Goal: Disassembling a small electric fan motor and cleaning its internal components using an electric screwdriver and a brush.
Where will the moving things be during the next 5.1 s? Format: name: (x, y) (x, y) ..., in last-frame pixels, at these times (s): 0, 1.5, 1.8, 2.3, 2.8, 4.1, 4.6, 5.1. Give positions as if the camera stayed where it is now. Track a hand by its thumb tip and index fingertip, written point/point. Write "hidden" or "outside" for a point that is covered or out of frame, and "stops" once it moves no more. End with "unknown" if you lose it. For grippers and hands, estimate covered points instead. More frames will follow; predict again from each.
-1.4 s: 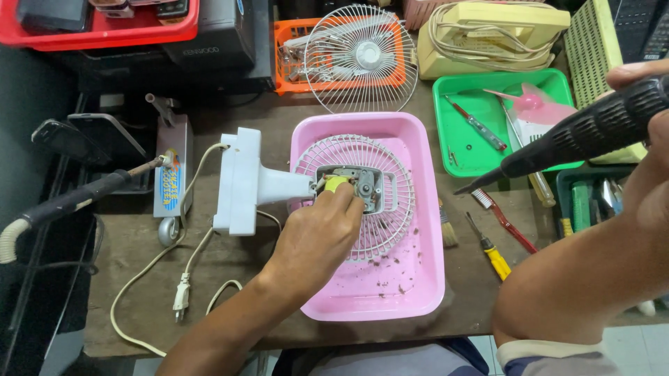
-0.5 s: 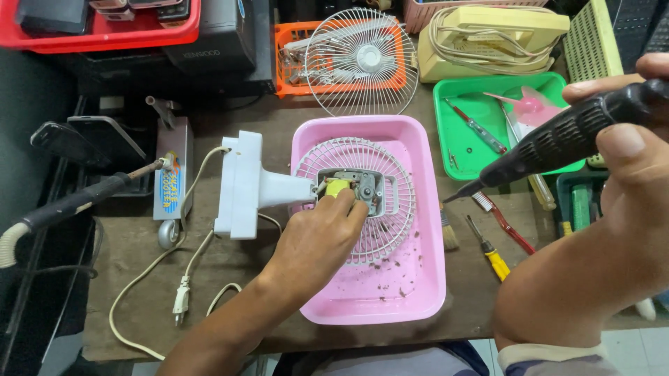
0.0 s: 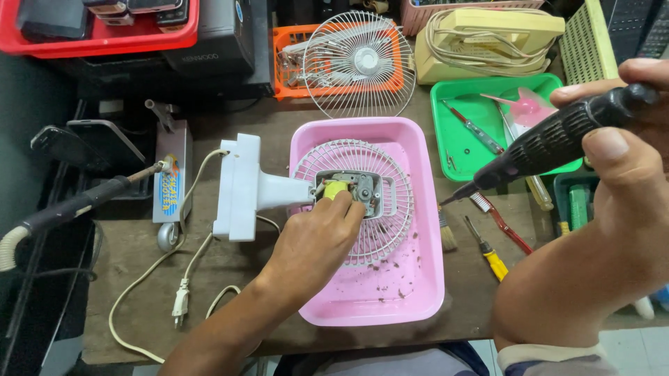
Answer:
black electric screwdriver: (552, 143) (539, 141) (510, 143) (431, 143) (466, 118) (462, 185) (457, 192) (492, 220)
fan motor with yellow coil: (352, 191) (352, 191) (352, 191) (352, 191) (352, 191) (352, 191) (357, 196) (372, 198)
small metal screw: hidden hidden hidden (396, 157) hidden (459, 162) stops
left hand: (331, 220)/(347, 219) (344, 208)/(344, 218) (357, 194)/(359, 197) (383, 161)/(384, 159) (381, 156)/(369, 173) (343, 170)/(348, 156) (314, 202)/(334, 194) (351, 209)/(357, 190)
right hand: (606, 137)/(629, 68) (583, 135)/(612, 69) (543, 110)/(551, 60) (391, 168)/(407, 141) (452, 142)/(455, 125) (454, 197)/(460, 174) (454, 204)/(462, 177) (386, 224)/(389, 170)

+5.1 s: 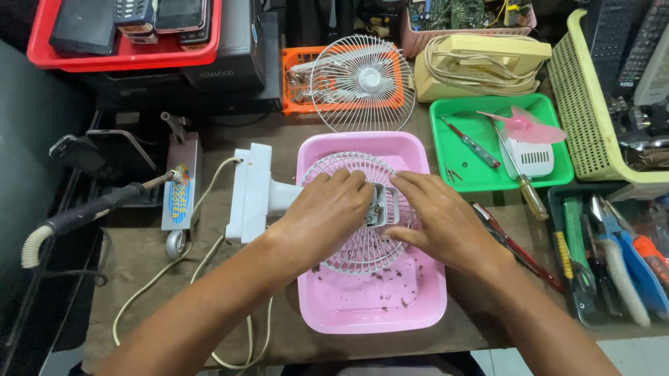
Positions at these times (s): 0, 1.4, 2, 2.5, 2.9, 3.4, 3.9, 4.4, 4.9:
white fan body with rear grille: (293, 198) (326, 237) (325, 234) (320, 226) (317, 226) (311, 201) (308, 201) stops
fan motor with yellow coil: (374, 206) (372, 204) (368, 193) (362, 186) (359, 182) (369, 191) (373, 198) (365, 209) (357, 204)
left hand: (354, 217)/(359, 199) (361, 223)/(362, 179) (366, 220)/(357, 173) (362, 207)/(355, 162) (359, 207)/(348, 164) (292, 211)/(298, 190) (288, 215)/(296, 190) (269, 196)/(286, 198) (276, 199)/(300, 189)
right hand: (387, 231)/(390, 180) (380, 235)/(377, 181) (378, 233)/(376, 182) (372, 228)/(377, 161) (365, 214)/(369, 157) (377, 217)/(382, 162) (381, 226)/(388, 169) (375, 239)/(384, 183) (365, 234)/(373, 178)

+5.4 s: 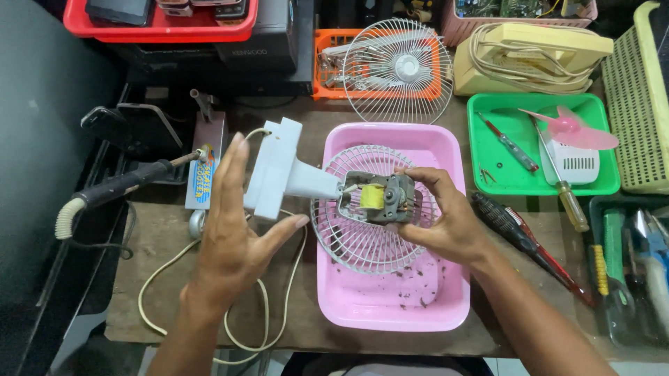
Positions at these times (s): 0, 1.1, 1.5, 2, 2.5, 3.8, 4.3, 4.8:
white fan body with rear grille: (326, 185) (327, 174) (351, 156) (343, 175) (339, 188) (317, 216) (322, 211) (318, 202)
fan motor with yellow coil: (388, 197) (407, 180) (434, 157) (424, 160) (419, 172) (390, 251) (390, 245) (395, 236)
left hand: (301, 216)/(242, 144) (296, 196)/(235, 135) (264, 249)/(234, 158) (311, 259)/(256, 206) (285, 247)/(245, 208) (313, 238)/(306, 205) (325, 219)/(308, 190) (338, 206)/(315, 187)
right hand: (395, 227)/(406, 171) (407, 216)/(417, 146) (440, 183)/(431, 134) (439, 181)/(412, 149) (432, 202)/(414, 146) (389, 283)/(412, 234) (382, 273)/(413, 234) (380, 264)/(408, 213)

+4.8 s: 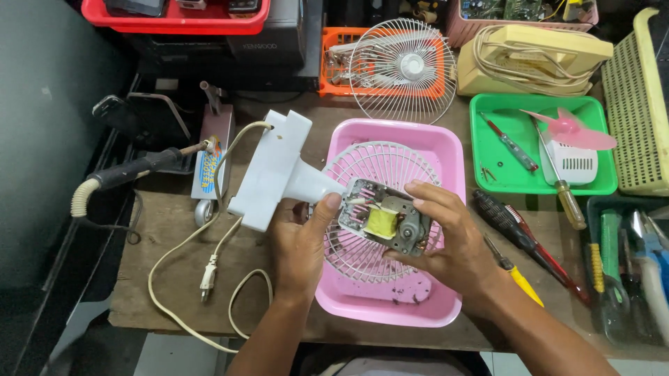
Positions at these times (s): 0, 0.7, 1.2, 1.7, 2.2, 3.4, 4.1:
white fan body with rear grille: (324, 190) (331, 189) (334, 188) (339, 188) (341, 191) (355, 194) (371, 177)
fan motor with yellow coil: (398, 226) (402, 217) (387, 188) (376, 172) (382, 173) (409, 232) (436, 212)
left hand: (343, 195)/(320, 177) (351, 194)/(329, 181) (345, 196)/(332, 178) (343, 203)/(334, 184) (334, 225)/(315, 200) (339, 192)/(339, 181) (369, 209)/(367, 181)
right hand: (383, 254)/(412, 203) (392, 246)/(416, 191) (376, 224)/(380, 159) (364, 202)/(377, 154) (370, 206)/(373, 152) (403, 268)/(429, 208) (417, 245)/(446, 184)

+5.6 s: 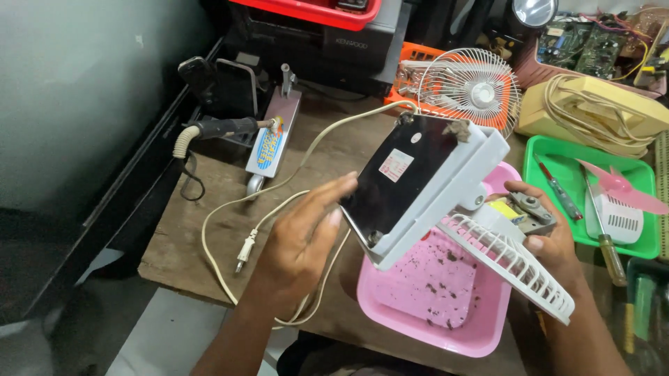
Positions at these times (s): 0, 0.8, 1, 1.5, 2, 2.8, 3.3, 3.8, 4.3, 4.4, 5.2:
white fan body with rear grille: (468, 196) (425, 221) (431, 223) (424, 204) (422, 207) (429, 206) (432, 196) (436, 191) (464, 184) (521, 212) (521, 212)
fan motor with yellow coil: (523, 213) (495, 240) (500, 237) (492, 233) (470, 253) (464, 257) (464, 245) (465, 234) (464, 233) (464, 233) (480, 223)
left hand: (335, 216)/(356, 182) (371, 123)/(384, 140) (374, 123)/(386, 137) (357, 138)/(370, 131) (376, 224)/(350, 156) (359, 224)/(336, 161) (379, 204)/(369, 142) (387, 192)/(377, 139) (408, 189)/(395, 146) (443, 215)/(434, 172) (497, 244)/(506, 192)
right hand: (529, 245)/(506, 184) (490, 273)/(501, 209) (496, 270)/(502, 205) (478, 265)/(504, 203) (452, 275)/(485, 229) (469, 284)/(477, 256) (444, 272)/(484, 226) (449, 264)/(488, 207) (462, 279)/(497, 201) (467, 284)/(499, 203) (466, 278)/(489, 212)

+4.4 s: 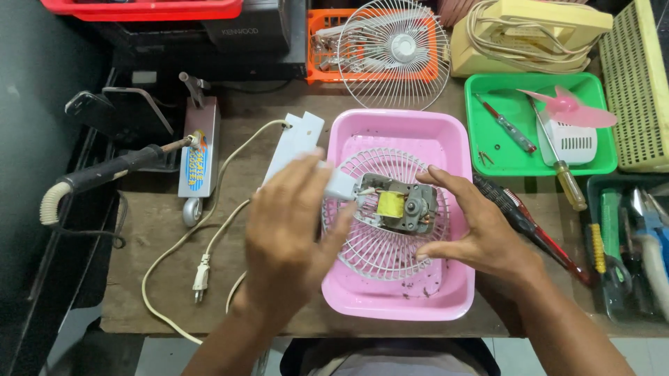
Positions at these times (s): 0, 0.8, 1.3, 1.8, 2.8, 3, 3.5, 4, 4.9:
fan motor with yellow coil: (406, 208) (412, 196) (387, 172) (380, 169) (369, 163) stops
left hand: (356, 206)/(330, 165) (427, 218)/(425, 160) (389, 175)/(382, 125) (372, 158)/(379, 129) (349, 148)/(361, 121) (350, 150)/(362, 123) (351, 148)/(365, 126) (354, 151)/(363, 124) (356, 152)/(362, 123)
right hand: (421, 257)/(432, 168) (421, 250)/(428, 178) (419, 247)/(427, 180) (420, 248)/(427, 181) (466, 211)/(460, 190) (450, 221)/(446, 198) (569, 188)/(572, 175) (514, 226)/(512, 220) (489, 230)/(484, 220)

